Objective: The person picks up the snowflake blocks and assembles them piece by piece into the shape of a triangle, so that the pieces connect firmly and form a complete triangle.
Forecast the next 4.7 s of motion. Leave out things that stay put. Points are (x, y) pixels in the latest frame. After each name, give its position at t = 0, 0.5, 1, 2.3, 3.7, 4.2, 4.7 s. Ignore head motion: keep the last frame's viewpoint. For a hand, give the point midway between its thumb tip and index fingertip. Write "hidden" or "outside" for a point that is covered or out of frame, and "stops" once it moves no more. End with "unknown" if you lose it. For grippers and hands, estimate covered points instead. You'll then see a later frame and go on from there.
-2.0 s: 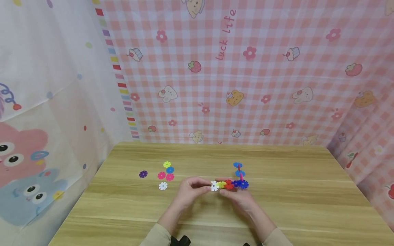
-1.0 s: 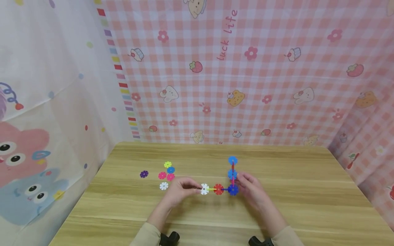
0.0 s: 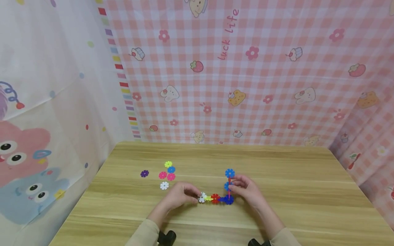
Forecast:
white snowflake block: (164, 185) (164, 185) (164, 185) (165, 185) (165, 185) (181, 180) (208, 178)
left hand: (199, 195) (197, 194) (194, 193) (165, 178) (166, 182) (181, 178) (206, 174)

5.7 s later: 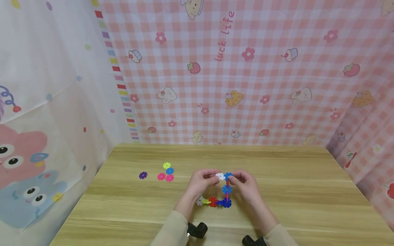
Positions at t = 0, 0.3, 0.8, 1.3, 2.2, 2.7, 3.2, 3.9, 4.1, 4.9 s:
pink snowflake block: (161, 176) (161, 176) (161, 176) (161, 176) (161, 176) (162, 177) (162, 177) (161, 180) (161, 180) (192, 174)
left hand: (218, 172) (218, 172) (218, 173) (219, 172) (199, 170) (168, 168) (164, 173) (163, 178) (164, 177) (192, 171)
right hand: (227, 174) (227, 174) (226, 174) (222, 171) (219, 174) stops

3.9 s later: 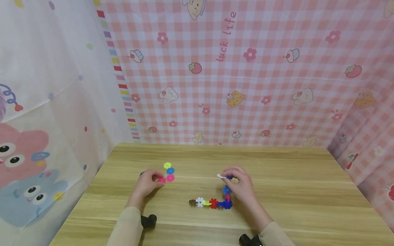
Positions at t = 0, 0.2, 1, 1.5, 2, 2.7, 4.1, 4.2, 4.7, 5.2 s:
pink snowflake block: (162, 180) (162, 180) (192, 174) (212, 173) (214, 175) (215, 175) stops
left hand: (164, 178) (164, 177) (193, 172) (211, 171) (213, 172) (214, 172) stops

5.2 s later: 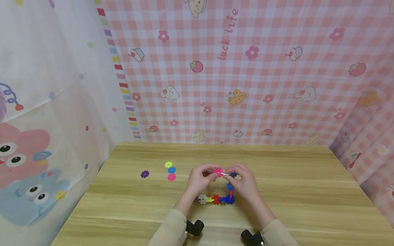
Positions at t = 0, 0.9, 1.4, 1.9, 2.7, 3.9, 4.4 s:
pink snowflake block: (172, 177) (172, 177) (172, 177) (172, 177) (172, 179) (210, 171) (213, 171)
left hand: (217, 169) (199, 170) (173, 172) (173, 175) (173, 176) (207, 168) (209, 166)

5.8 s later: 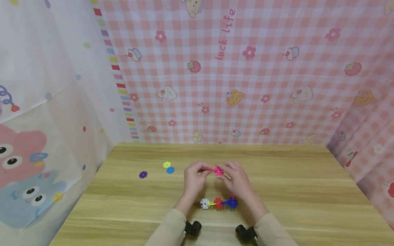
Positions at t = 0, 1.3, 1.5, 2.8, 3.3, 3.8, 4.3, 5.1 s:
light blue snowflake block: (170, 170) hidden hidden (172, 173) (172, 174) (182, 174) (203, 173) (209, 175)
left hand: (211, 167) (186, 167) (177, 165) (173, 171) (174, 171) (182, 170) (201, 170) (207, 172)

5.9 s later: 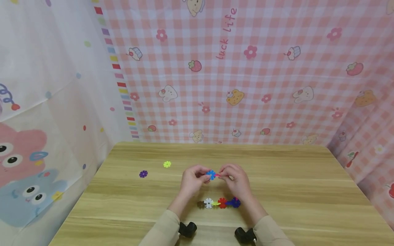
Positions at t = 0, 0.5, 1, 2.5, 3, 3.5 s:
yellow snowflake block: (167, 164) (167, 164) (167, 164) (167, 164) (170, 168) (171, 171)
left hand: (209, 171) (211, 171) (211, 169) (170, 162) (172, 166) (173, 169)

